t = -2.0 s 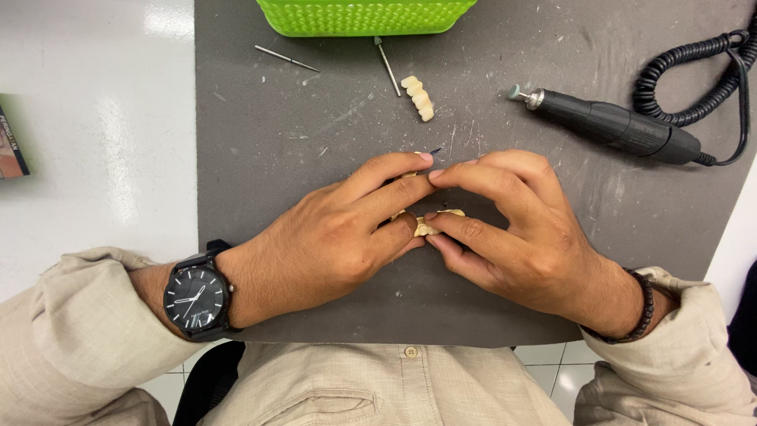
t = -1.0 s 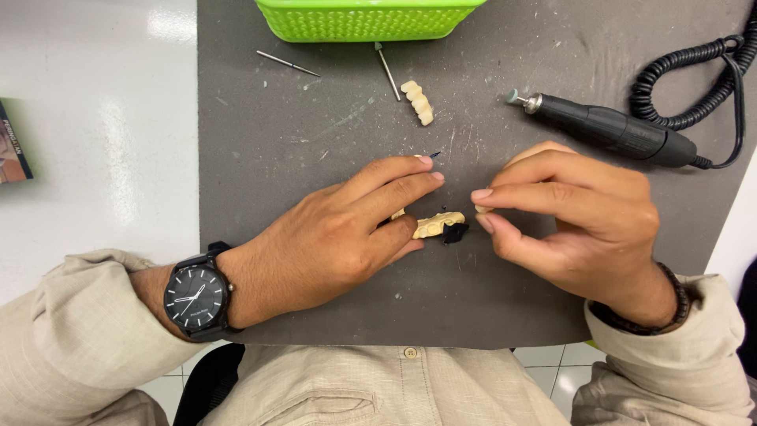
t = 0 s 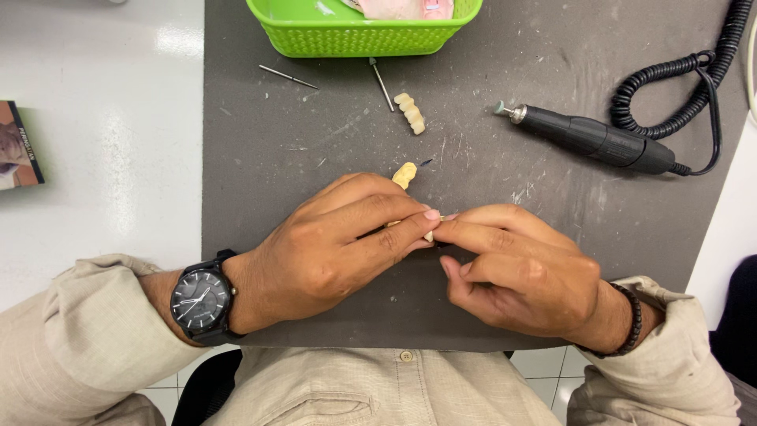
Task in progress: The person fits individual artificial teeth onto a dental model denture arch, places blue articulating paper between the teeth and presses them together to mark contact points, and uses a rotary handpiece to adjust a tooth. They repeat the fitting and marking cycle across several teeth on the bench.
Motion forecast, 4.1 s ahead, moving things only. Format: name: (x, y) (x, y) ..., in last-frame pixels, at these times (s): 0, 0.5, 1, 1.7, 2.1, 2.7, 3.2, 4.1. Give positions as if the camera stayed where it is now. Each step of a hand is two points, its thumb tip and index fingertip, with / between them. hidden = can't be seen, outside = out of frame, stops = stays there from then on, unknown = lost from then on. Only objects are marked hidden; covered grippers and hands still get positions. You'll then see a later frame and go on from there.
small ivory artificial tooth: (429, 235) (428, 249) (447, 302) (449, 314) stops
black rotary handpiece: (590, 138) (580, 126) (552, 258) (542, 261) stops
left hand: (413, 250)/(433, 217) (422, 268)/(437, 232) (438, 320)/(460, 283) (431, 329)/(456, 296) stops
right hand: (441, 261)/(471, 270) (536, 130)/(561, 105) (438, 328)/(523, 281) (420, 318)/(513, 285) stops

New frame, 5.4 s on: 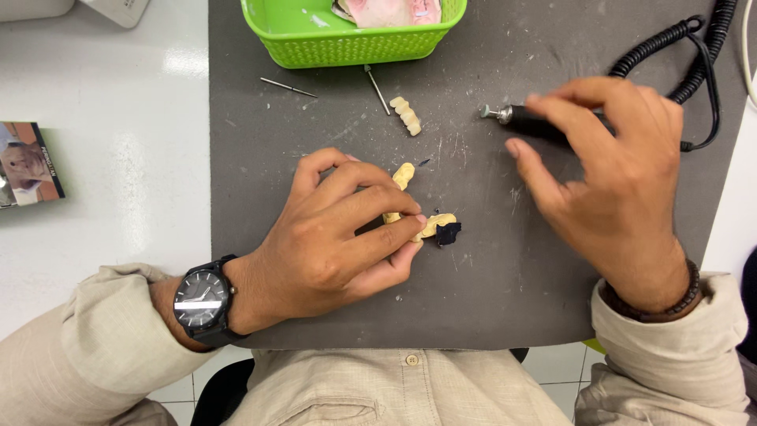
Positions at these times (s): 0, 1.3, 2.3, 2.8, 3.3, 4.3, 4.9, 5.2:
small ivory artificial tooth: hidden (422, 231) (428, 229) (447, 225) (440, 221) (429, 214) (463, 233) (451, 238)
yellow dental arch model: (394, 218) (392, 224) (398, 220) (427, 230) (417, 208) (414, 196) (412, 169) (412, 169)
left hand: (414, 245)/(419, 228) (415, 250)/(417, 227) (419, 248)/(420, 230) (416, 248)/(435, 222) (417, 244)/(418, 229) (407, 235)/(424, 221) (432, 249)/(437, 225) (424, 261)/(438, 227)
right hand: (528, 151)/(543, 120) (435, 245)/(436, 208) (435, 242)/(440, 220) (460, 236)/(466, 219) (454, 217)/(455, 199) (439, 233)/(441, 211) (462, 241)/(477, 215) (463, 250)/(461, 228)

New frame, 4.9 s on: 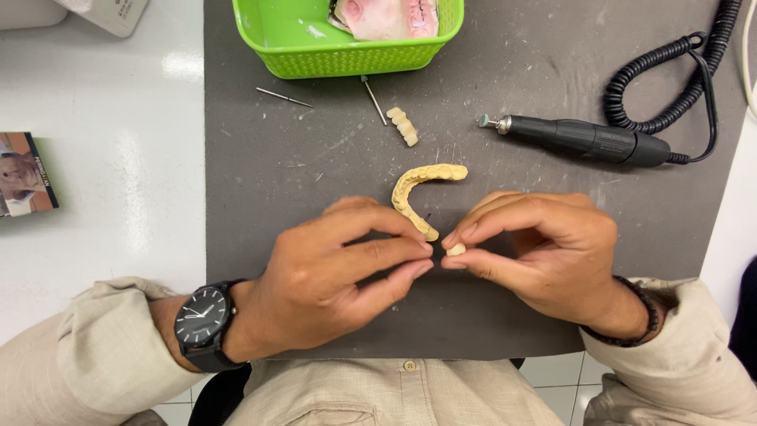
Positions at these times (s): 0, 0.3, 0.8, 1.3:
small ivory artificial tooth: (455, 250) (443, 255) (441, 240) (447, 226)
left hand: (424, 267)/(428, 244) (415, 279)/(428, 247) (417, 258)/(437, 221) (412, 255)/(428, 208)
right hand: (454, 257)/(470, 232) (456, 265)/(454, 244) (454, 249)/(455, 222) (457, 238)/(453, 209)

